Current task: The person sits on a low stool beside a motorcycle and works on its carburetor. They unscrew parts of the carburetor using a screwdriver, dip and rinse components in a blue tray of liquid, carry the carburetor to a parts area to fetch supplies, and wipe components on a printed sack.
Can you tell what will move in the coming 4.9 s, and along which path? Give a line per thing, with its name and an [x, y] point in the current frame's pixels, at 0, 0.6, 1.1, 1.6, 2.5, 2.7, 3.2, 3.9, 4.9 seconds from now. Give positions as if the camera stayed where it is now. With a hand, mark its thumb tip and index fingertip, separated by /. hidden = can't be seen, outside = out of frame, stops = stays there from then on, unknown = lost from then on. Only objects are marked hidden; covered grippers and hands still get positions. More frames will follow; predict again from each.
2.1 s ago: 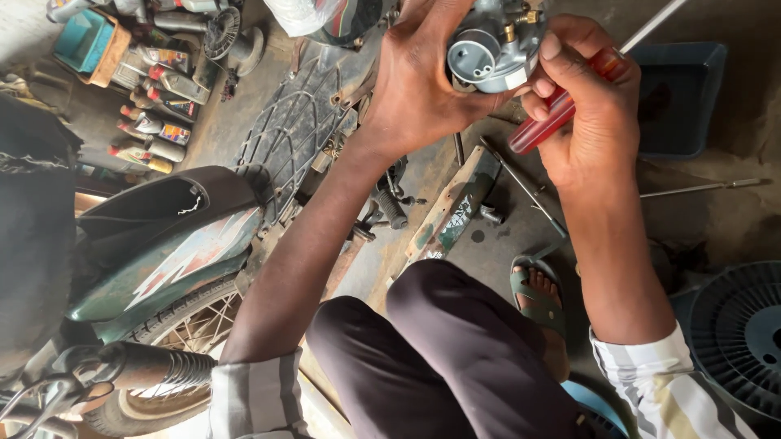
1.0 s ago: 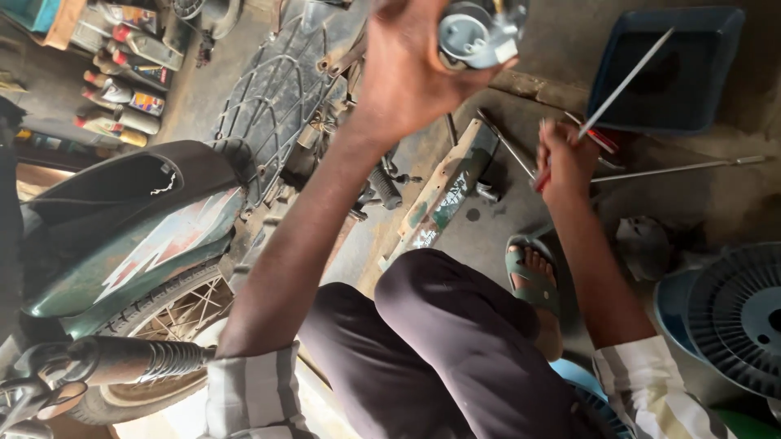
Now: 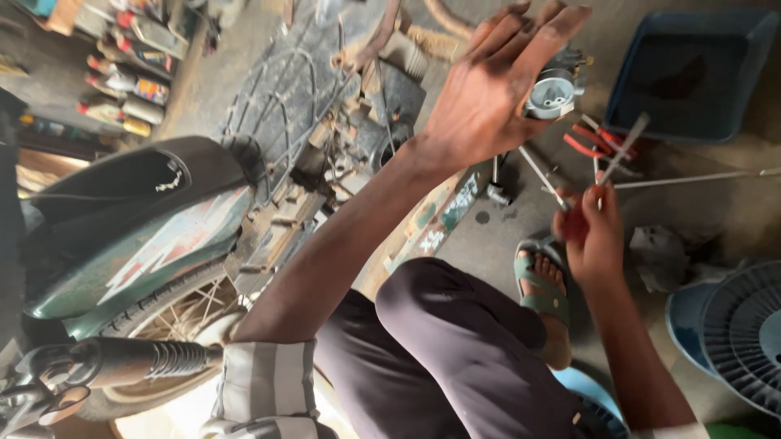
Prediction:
silver carburetor body: [554, 88] [605, 65] [635, 85] [628, 62] [605, 48] [601, 45] [607, 52] [592, 64] [574, 63]
red-handled screwdriver: [600, 185] [583, 216] [574, 226] [573, 223] [579, 206] [566, 207] [562, 210] [554, 208] [553, 202]
round metal float bowl: hidden [596, 106] [629, 130] [631, 109] [606, 87] [601, 81] [600, 95] [588, 104] [575, 101]
left hand: [559, 120]/[582, 18] [594, 105]/outside [626, 126]/outside [621, 117]/outside [609, 99]/outside [592, 92]/outside [597, 96]/outside [593, 101]/outside [581, 105]/outside
right hand: [593, 197]/[594, 185] [583, 271]/[593, 237] [584, 271]/[584, 237] [593, 278]/[576, 243] [576, 257]/[565, 236] [613, 235]/[567, 223] [599, 236]/[548, 239] [590, 234]/[544, 235] [575, 255]/[553, 231]

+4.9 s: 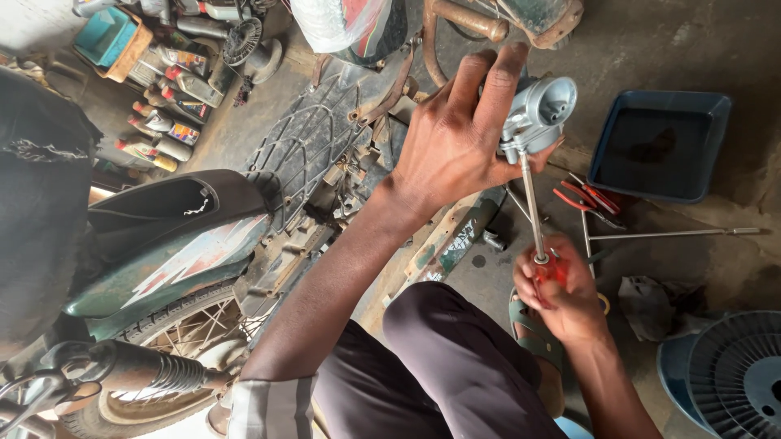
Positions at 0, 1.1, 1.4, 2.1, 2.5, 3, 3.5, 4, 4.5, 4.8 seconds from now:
silver carburetor body: [538, 111] [534, 111] [531, 117] [527, 119] [526, 114] [535, 118] [537, 119] [538, 131] [532, 155] [526, 162]
red-handled screwdriver: [537, 232] [536, 239] [538, 245] [536, 240] [539, 237] [583, 244] [592, 181] [599, 182] [586, 240] [593, 240]
round metal float bowl: [541, 139] [538, 140] [533, 146] [528, 145] [525, 141] [529, 145] [528, 144] [528, 156] hidden hidden
left hand: [548, 144]/[517, 41] [548, 137]/[515, 41] [546, 141]/[509, 47] [541, 141]/[504, 50] [537, 146]/[506, 47] [542, 146]/[517, 56] [518, 130]/[515, 74] [514, 133]/[510, 85] [524, 159]/[511, 96] [525, 174]/[512, 108]
right hand: [556, 278]/[537, 258] [565, 272]/[532, 269] [578, 274]/[535, 274] [564, 281]/[543, 255] [567, 271]/[545, 260] [534, 264]/[555, 242] [522, 166]/[538, 154] [537, 170]/[543, 174] [565, 226]/[568, 229] [572, 238]/[574, 240]

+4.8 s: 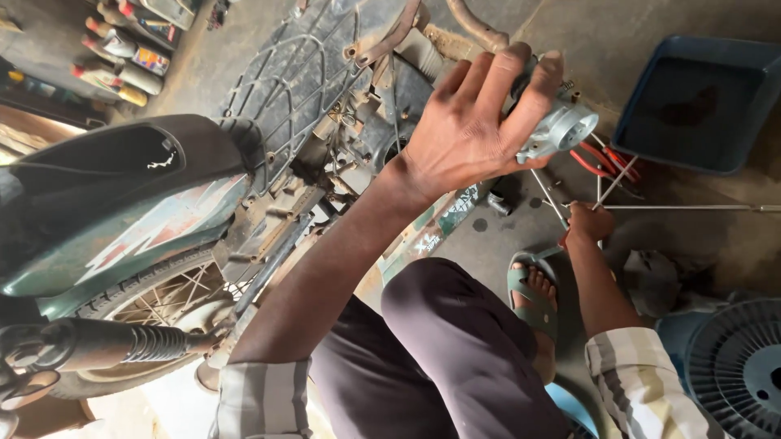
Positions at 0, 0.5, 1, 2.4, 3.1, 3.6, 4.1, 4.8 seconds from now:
silver carburetor body: [556, 129] [552, 129] [549, 131] [617, 177] [575, 128] [540, 126] [616, 132] [694, 127]
red-handled screwdriver: [597, 205] [604, 201] [633, 229] hidden [630, 237] stops
round metal float bowl: hidden hidden hidden [612, 201] [599, 184] [621, 168] [689, 132] [729, 74]
left hand: [550, 141]/[553, 56] [532, 155]/[545, 60] [526, 157]/[540, 63] [610, 207]/[624, 140] [554, 143]/[558, 85] [520, 116]/[535, 117] [595, 115]/[620, 122] [687, 101]/[700, 108]
right hand: [574, 201]/[576, 203] [584, 203]/[586, 209] [625, 236]/[632, 233] [615, 210]/[638, 161] [617, 210]/[609, 158] [645, 183]/[639, 146] [715, 136]/[703, 117] [761, 61]/[744, 55]

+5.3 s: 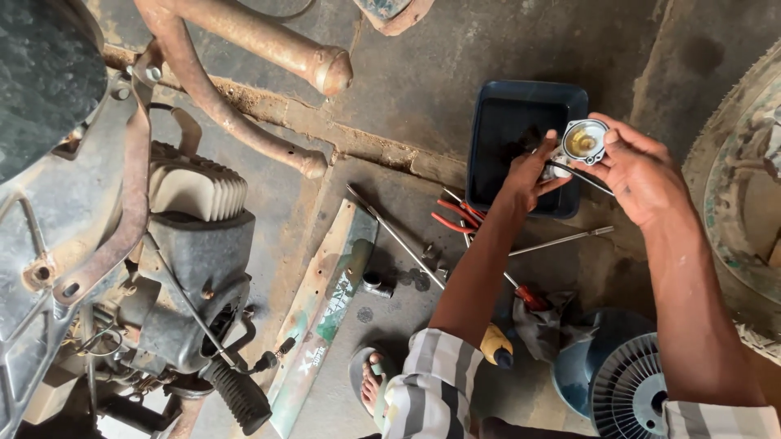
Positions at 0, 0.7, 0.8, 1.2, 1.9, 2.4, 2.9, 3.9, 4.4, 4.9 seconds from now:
silver carburetor body: [552, 167] [533, 161] [528, 165] [510, 171] [530, 175] [526, 158] [563, 115] [471, 128] [403, 165] [335, 315]
round metal float bowl: [585, 140] [595, 135] [606, 137] [574, 150] [547, 162] [584, 142] [671, 136] [578, 207] [534, 246] [457, 289]
blue plastic tray: [527, 146] [527, 146] [527, 146] [527, 146] [527, 146] [527, 146] [527, 146] [527, 146] [470, 160] [363, 324]
left hand: [550, 130]/[560, 146] [550, 155]/[519, 155] [540, 151]/[517, 158] [499, 147]/[515, 161] [517, 155]/[524, 163] [526, 137]/[524, 150] [561, 143]/[554, 101] [460, 110]/[469, 120] [403, 155]/[411, 162] [335, 315]/[346, 296]
right hand: [608, 130]/[588, 119] [627, 124]/[607, 112] [631, 130]/[613, 119] [596, 141]/[577, 136] [552, 165]/[550, 142] [581, 164]/[586, 143] [614, 168]/[621, 146] [561, 181]/[571, 186] [525, 214]/[531, 210] [431, 296]/[433, 281]

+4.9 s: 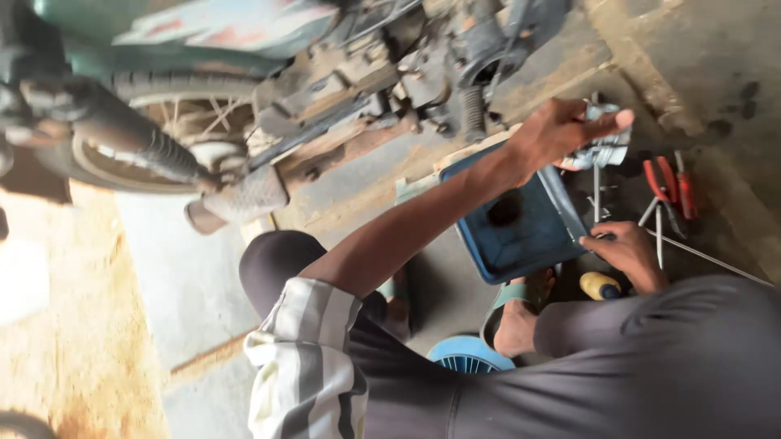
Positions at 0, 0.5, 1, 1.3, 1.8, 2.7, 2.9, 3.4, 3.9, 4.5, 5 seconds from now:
silver carburetor body: [598, 137] [456, 193] [441, 179] [467, 198] [467, 178] [450, 166] [453, 168] [454, 191] [456, 182] [468, 170] [464, 160]
round metal float bowl: [623, 249] [539, 230] [533, 224] [493, 245] [497, 242] [547, 206] [544, 210] [552, 218] stops
blue plastic tray: [515, 213] [462, 228] stops
left hand: [626, 120]/[600, 140] [478, 199]/[461, 198] [456, 183]/[446, 185] [479, 211]/[467, 181] [482, 200]/[470, 164] [465, 171]/[454, 162] [455, 161]/[457, 178] [438, 149]/[461, 167] [454, 132]/[477, 151] [461, 134]/[487, 127] [452, 125]/[477, 132]
right hand: [585, 238]/[594, 233] [525, 238]/[533, 226] [517, 223]/[522, 218] [492, 258]/[487, 235] [496, 249]/[496, 233] [551, 208]/[557, 203] [555, 210]/[561, 205] [573, 209]/[579, 208] [568, 139]/[551, 118] [472, 158]/[453, 149] [475, 130]/[461, 112]

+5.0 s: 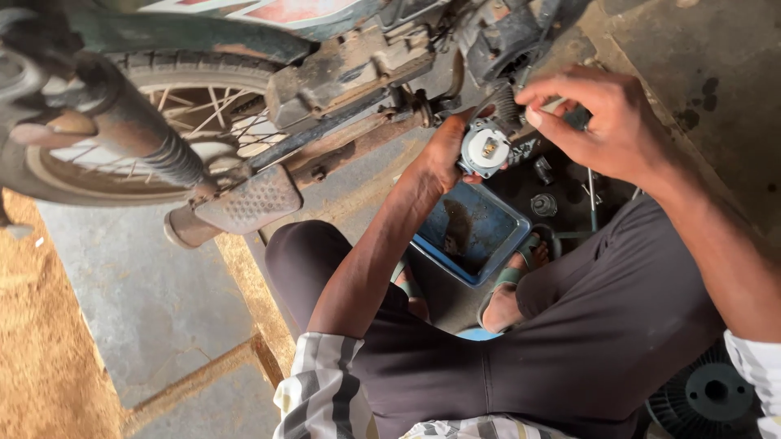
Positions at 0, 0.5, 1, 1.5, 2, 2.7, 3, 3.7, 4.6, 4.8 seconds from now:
silver carburetor body: [487, 149] [439, 139] [441, 144] [452, 135] [461, 131] [434, 169] [444, 180] [438, 190] [440, 194] [439, 203]
printed Jaggi Cables sack: hidden hidden outside outside outside [710, 298] [720, 241] [764, 200] outside outside
dirty grey rag: hidden hidden [651, 285] [651, 285] [651, 285] [651, 285] [651, 285] [651, 285] [696, 281] outside
small yellow bottle with dark cap: [599, 263] [599, 263] [599, 263] [599, 263] [599, 263] [596, 243] [594, 234] [586, 223] stops
left hand: [477, 113]/[497, 120] [425, 104]/[457, 119] [440, 117]/[459, 137] [451, 111]/[472, 130] [461, 103]/[481, 124] [431, 144]/[447, 158] [442, 155]/[458, 169] [438, 166]/[451, 185] [440, 172]/[455, 186] [440, 175]/[456, 194]
right hand: [535, 114]/[522, 96] outside outside outside unknown

